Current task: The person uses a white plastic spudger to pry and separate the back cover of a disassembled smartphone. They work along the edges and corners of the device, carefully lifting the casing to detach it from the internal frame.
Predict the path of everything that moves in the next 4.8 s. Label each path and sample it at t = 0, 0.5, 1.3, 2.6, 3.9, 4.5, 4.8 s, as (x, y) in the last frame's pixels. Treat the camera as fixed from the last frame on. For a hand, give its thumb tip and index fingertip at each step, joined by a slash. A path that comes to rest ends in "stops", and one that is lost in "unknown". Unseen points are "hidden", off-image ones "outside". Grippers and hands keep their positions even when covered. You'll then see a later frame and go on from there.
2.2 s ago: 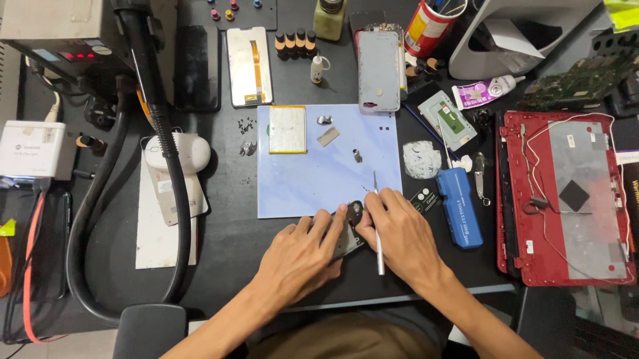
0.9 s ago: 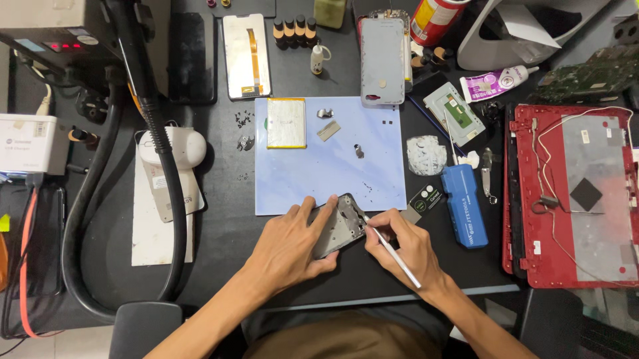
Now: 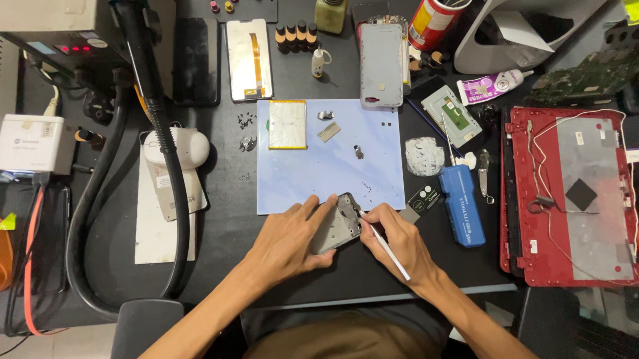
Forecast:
gray smartphone frame: (326, 228) (327, 229) (340, 245) (358, 188) (336, 229) stops
white-handled spudger tool: (379, 239) (382, 244) (388, 227) (453, 219) (386, 192) stops
left hand: (330, 259)/(329, 193) (332, 258)/(329, 193) (339, 278)/(341, 212) (352, 198)/(348, 162) (345, 227)/(358, 194) (346, 221)/(354, 192) (349, 224)/(356, 197)
right hand: (363, 228)/(368, 220) (365, 231)/(371, 223) (373, 215)/(380, 211) (423, 199)/(419, 200) (359, 190)/(366, 183) stops

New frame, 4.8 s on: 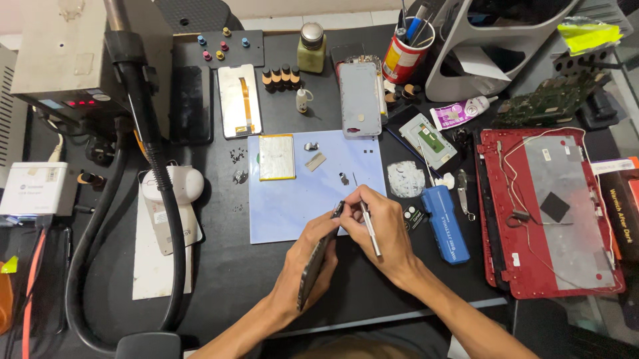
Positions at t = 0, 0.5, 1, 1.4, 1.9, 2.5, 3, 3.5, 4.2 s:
gray smartphone frame: (319, 255) (317, 252) (314, 253) (311, 250) (304, 247) (289, 228) (305, 242) (319, 253) (321, 253)
left hand: (332, 247)/(334, 221) (332, 242)/(335, 215) (328, 241)/(331, 217) (328, 241)/(328, 216) (324, 240)/(317, 210) (312, 230)/(299, 200) (323, 236)/(315, 206) (334, 247)/(332, 213) (334, 247)/(332, 217)

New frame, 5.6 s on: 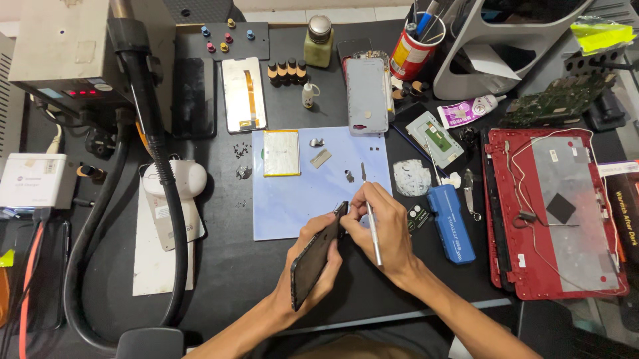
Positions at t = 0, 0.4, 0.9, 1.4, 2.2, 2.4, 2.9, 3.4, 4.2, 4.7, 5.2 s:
gray smartphone frame: (318, 256) (316, 259) (304, 230) (301, 228) (307, 236) (311, 241) (318, 252) (315, 251) (312, 251) (307, 231) (289, 218)
white-handled spudger tool: (370, 213) (369, 215) (392, 201) (390, 219) (386, 219) (383, 220) (370, 227) (372, 224) (372, 222) (397, 211) (437, 217)
left hand: (337, 247)/(327, 217) (336, 248)/(325, 220) (327, 234)/(314, 205) (321, 235)/(313, 199) (330, 237)/(321, 203) (331, 242)/(325, 206) (337, 249)/(335, 216) (336, 247)/(332, 215) (334, 245)/(328, 216) (329, 236)/(323, 203) (308, 223)/(295, 184)
right hand: (349, 215)/(358, 209) (349, 212)/(358, 208) (366, 197)/(366, 204) (363, 217)/(380, 220) (364, 217)/(365, 209) (362, 219)/(364, 210) (353, 224)/(362, 218) (356, 221)/(363, 213) (354, 219)/(363, 215) (379, 200)/(383, 208) (404, 202)/(408, 210)

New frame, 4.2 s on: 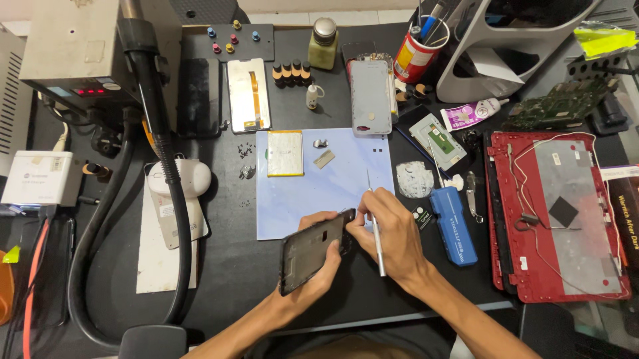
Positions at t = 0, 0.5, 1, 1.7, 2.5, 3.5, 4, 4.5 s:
gray smartphone frame: (315, 251) (310, 231) (292, 218) (292, 223) (300, 245) stops
white-handled spudger tool: (375, 223) (400, 213) (440, 219) (405, 239) (373, 258) (367, 268) (368, 267) (370, 263)
left hand: (337, 246)/(331, 217) (332, 237)/(326, 204) (311, 223)/(298, 185) (310, 224)/(298, 185) (318, 240)/(307, 217) stops
right hand: (357, 220)/(367, 216) (382, 202)/(386, 209) (407, 203)/(411, 211) (636, 315)/(612, 295) (355, 247)/(360, 235) (355, 260)/(354, 249) (356, 256)/(354, 248) (351, 248)/(355, 236)

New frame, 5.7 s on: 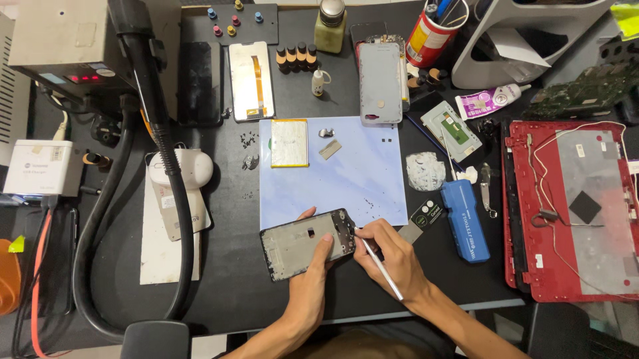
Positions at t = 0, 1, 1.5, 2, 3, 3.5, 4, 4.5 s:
gray smartphone frame: (308, 244) (309, 245) (309, 245) (306, 239) (309, 238) (311, 239) (311, 239) (298, 209)
left hand: (327, 237)/(314, 210) (327, 237)/(316, 213) (329, 237)/(316, 213) (325, 234)/(316, 210) (328, 234)/(319, 211) (329, 234)/(320, 211) (329, 234)/(321, 210) (317, 217)/(320, 195)

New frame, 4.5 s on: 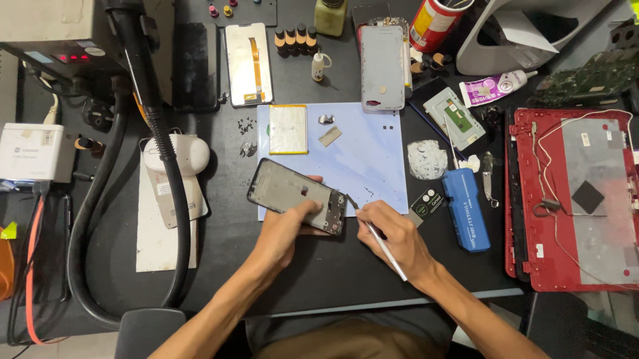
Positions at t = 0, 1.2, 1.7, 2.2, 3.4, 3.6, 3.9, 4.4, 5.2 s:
gray smartphone frame: (297, 196) (300, 201) (302, 203) (302, 204) (305, 201) (315, 209) (322, 211) (313, 207) (310, 205)
white-handled spudger tool: (377, 238) (376, 241) (380, 249) (379, 247) (390, 225) (395, 225) (393, 225) (384, 229) (390, 225)
left hand: (315, 204)/(319, 183) (319, 208)/(321, 186) (319, 212)/(323, 190) (321, 212)/(323, 189) (324, 213)/(333, 184) (337, 220)/(342, 183) (342, 222)/(344, 184) (336, 217)/(333, 178) (328, 216)/(331, 184)
right hand: (361, 229)/(362, 215) (356, 228)/(360, 220) (357, 232)/(363, 223) (358, 231)/(366, 224) (366, 214)/(367, 204) (365, 215)/(369, 205) (369, 213)/(370, 206) (365, 216)/(369, 211) (369, 218)/(375, 213)

